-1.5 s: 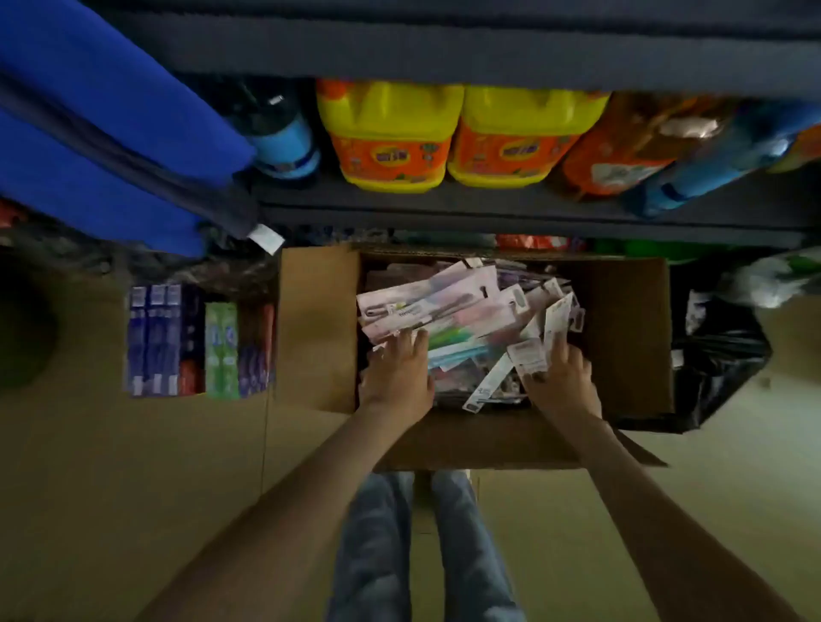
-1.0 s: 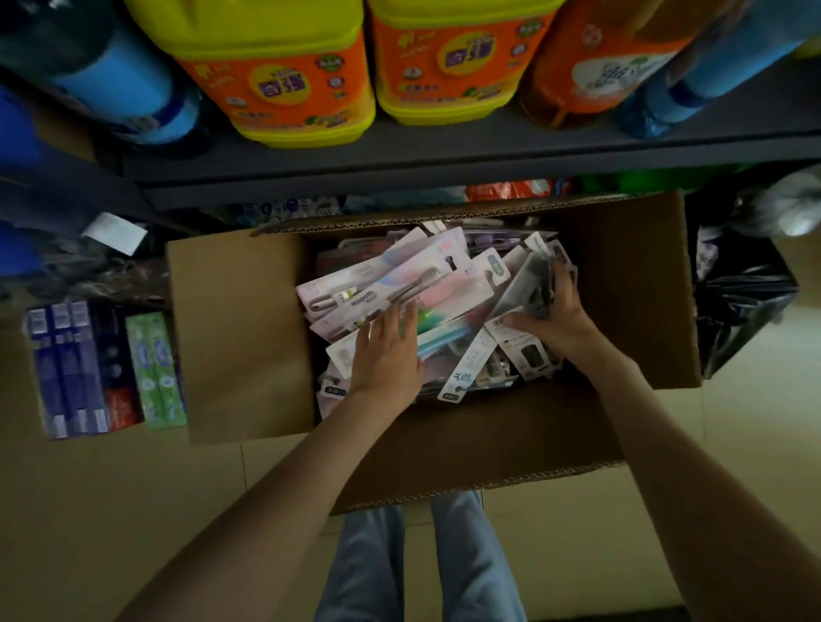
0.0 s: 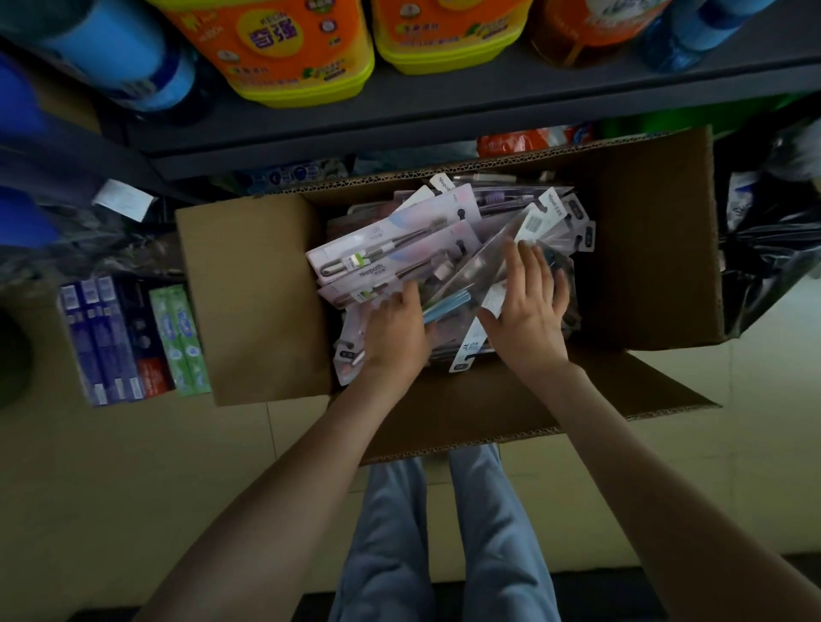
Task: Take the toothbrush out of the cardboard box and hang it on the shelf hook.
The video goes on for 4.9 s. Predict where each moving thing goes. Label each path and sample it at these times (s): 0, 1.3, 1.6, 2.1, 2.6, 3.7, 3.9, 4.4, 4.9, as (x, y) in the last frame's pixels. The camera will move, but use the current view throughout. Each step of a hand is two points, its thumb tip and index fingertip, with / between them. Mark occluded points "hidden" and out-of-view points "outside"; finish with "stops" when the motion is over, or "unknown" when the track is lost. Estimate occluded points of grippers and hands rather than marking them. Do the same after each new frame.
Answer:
green toothbrush in pink and white pack: (435, 281) (378, 292) (379, 294) (376, 287) (400, 229) hidden hidden hidden hidden
brown toothbrush in pale pink pack: hidden (354, 284) (356, 287) (359, 282) (349, 249) hidden hidden hidden hidden
blue toothbrush in pink and white pack: (467, 285) (439, 288) (449, 290) (490, 313) (522, 297) stops
left hand: (435, 318)/(414, 280) (384, 307)/(376, 282) (387, 311)/(377, 286) (359, 297)/(376, 285) (355, 250)/(388, 172) unknown
right hand: (477, 303)/(512, 238) (450, 261)/(493, 234) (471, 260)/(533, 201) (346, 247)/(370, 232) unknown

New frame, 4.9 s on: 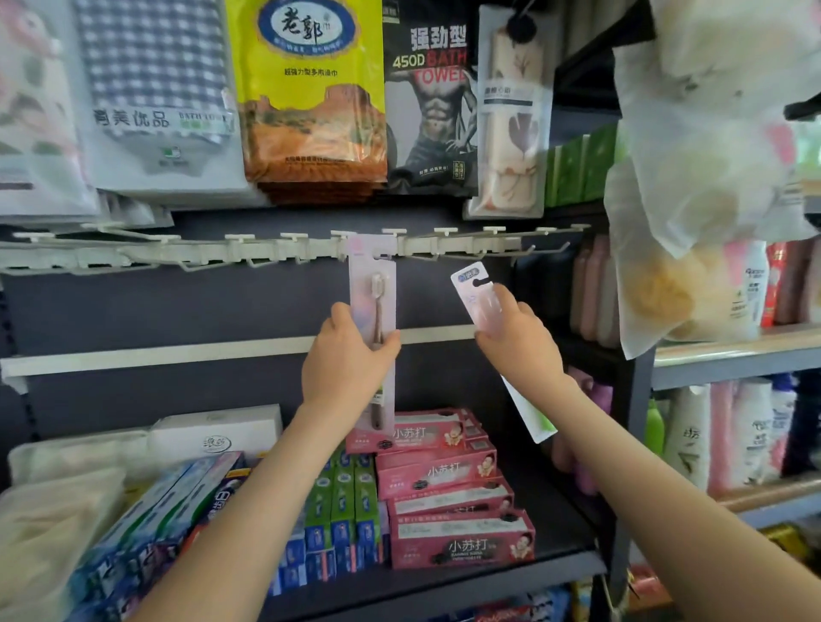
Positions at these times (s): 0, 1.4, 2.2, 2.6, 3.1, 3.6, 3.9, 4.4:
green toothbrush in pink and white pack: (503, 349) (458, 309) (460, 296) (456, 305) (454, 320) stops
brown toothbrush in pale pink pack: (375, 336) (413, 357) (512, 329) (497, 321) (488, 292) hidden hidden hidden
left hand: (394, 327)/(355, 324) (443, 349)/(404, 343) (475, 327)/(456, 283) (466, 315)/(436, 268) (462, 342)/(450, 287) outside outside outside
right hand: (492, 331)/(493, 289) (460, 301)/(475, 281) (497, 301)/(523, 268) (487, 285)/(514, 270) (475, 327)/(503, 285) outside outside outside

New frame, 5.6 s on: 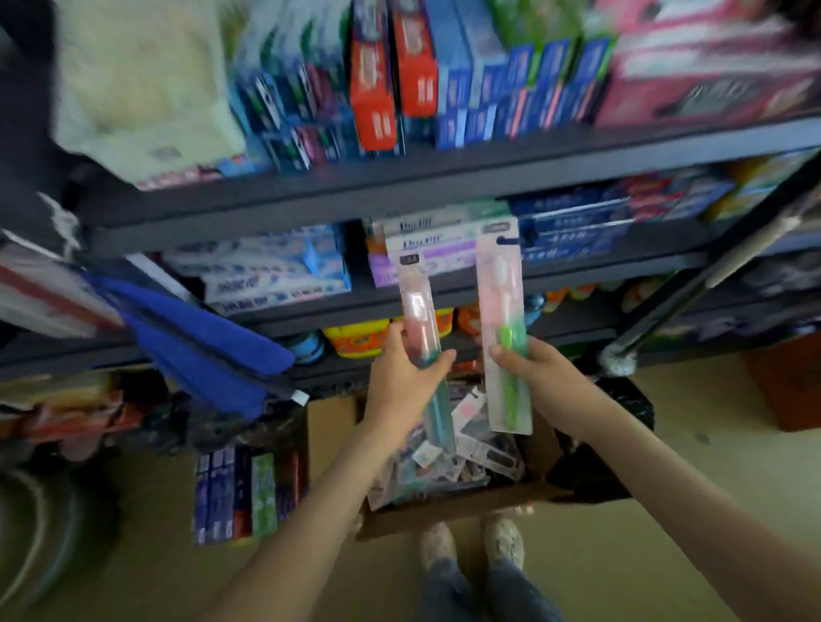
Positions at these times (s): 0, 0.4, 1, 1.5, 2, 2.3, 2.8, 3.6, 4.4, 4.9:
blue toothbrush in pink and white pack: (426, 355) (460, 200) outside outside outside outside outside outside outside outside
green toothbrush in pink and white pack: (504, 327) (585, 167) outside outside outside outside outside outside outside hidden
left hand: (453, 350)/(417, 326) (503, 206)/(447, 156) outside outside outside outside outside unknown
right hand: (487, 348)/(478, 345) (527, 174)/(559, 144) outside outside outside outside outside outside outside outside

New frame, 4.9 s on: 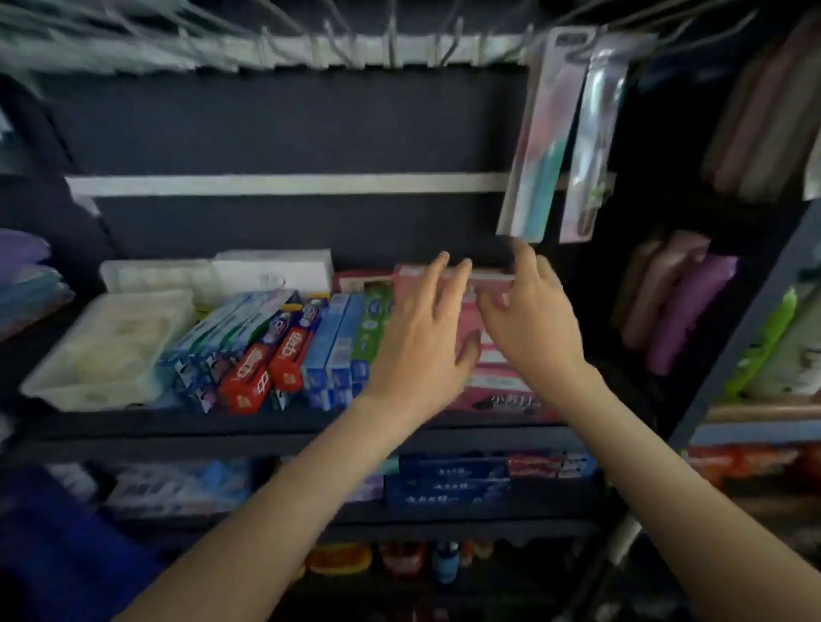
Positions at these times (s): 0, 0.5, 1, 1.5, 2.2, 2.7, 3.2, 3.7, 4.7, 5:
green-bristled toothbrush in pale pink pack: hidden hidden outside outside outside outside outside outside (212, 511) (210, 492)
dark gray toothbrush in white pack: hidden outside outside outside outside outside outside outside (274, 555) (272, 561)
left hand: (475, 335)/(461, 262) outside outside outside outside outside outside outside (228, 524)/(243, 521) (223, 514)/(234, 511)
right hand: (483, 284)/(514, 233) outside outside outside outside outside outside outside (227, 621)/(279, 545) (269, 601)/(258, 544)

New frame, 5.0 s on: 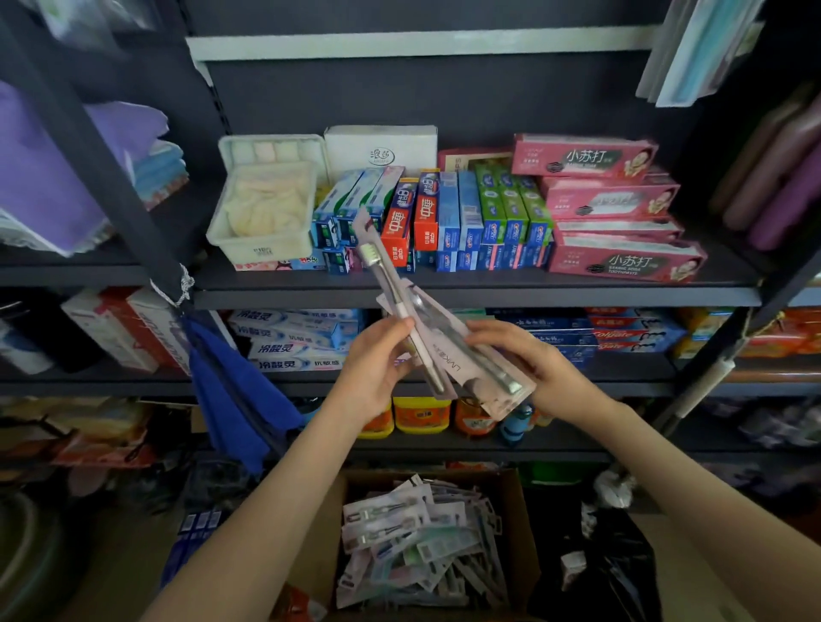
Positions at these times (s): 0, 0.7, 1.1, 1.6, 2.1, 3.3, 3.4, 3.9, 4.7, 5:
green-bristled toothbrush in pale pink pack: (402, 305) (423, 272) (449, 248) (512, 114) outside outside (578, 0) (488, 16) (442, 5) outside
dark gray toothbrush in white pack: (462, 354) (452, 320) (490, 302) (619, 138) outside outside outside outside outside outside
left hand: (412, 323)/(422, 320) (431, 310)/(425, 286) (461, 285)/(454, 259) (529, 143)/(503, 137) (628, 28)/(595, 30) (617, 21)/(586, 15) (598, 31)/(569, 22) (513, 39)/(480, 37) (468, 27)/(435, 24) (499, 16)/(466, 17)
right hand: (479, 370)/(463, 333) (433, 359)/(456, 276) (472, 346)/(492, 246) (586, 209)/(651, 88) (741, 70)/outside (720, 66)/outside (719, 69)/outside (624, 60)/outside (597, 35)/outside (609, 31)/outside

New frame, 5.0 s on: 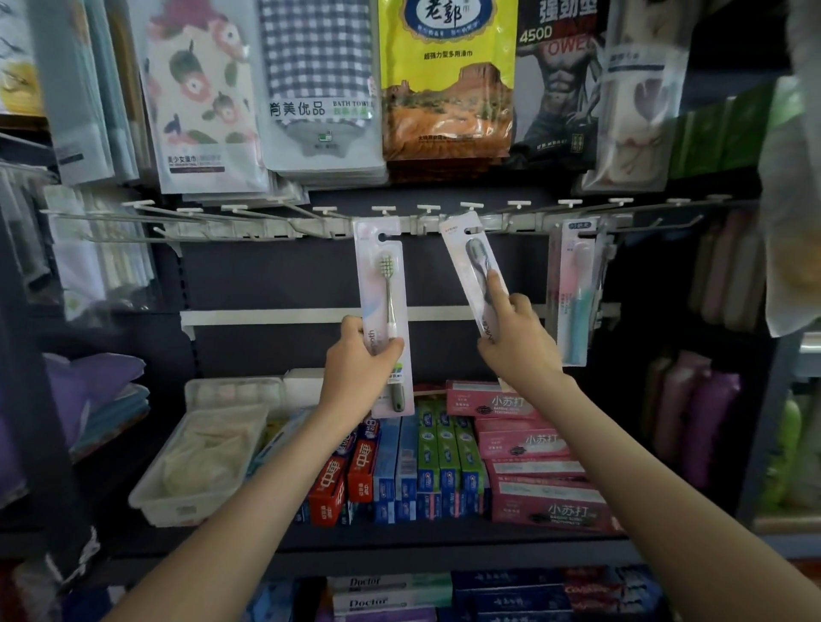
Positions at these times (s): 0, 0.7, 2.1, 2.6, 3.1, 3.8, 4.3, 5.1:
green-bristled toothbrush in pale pink pack: (385, 317) (407, 300) (425, 315) (459, 324) (548, 327) (648, 319) (634, 291) (610, 291)
dark gray toothbrush in white pack: (484, 295) (474, 297) (504, 291) (493, 278) stops
left hand: (398, 336)/(375, 334) (415, 316)/(393, 316) (430, 333)/(410, 329) (465, 344)/(440, 339) (535, 348)/(527, 341) (558, 316)/(554, 271) (568, 318)/(586, 250) (527, 412)/(523, 348)
right hand: (486, 336)/(494, 269) (483, 337)/(482, 270) (499, 326)/(520, 268) (477, 311)/(481, 290) (521, 325)/(544, 315) (623, 312)/(660, 273) (613, 283)/(649, 249) (533, 388)/(546, 339)

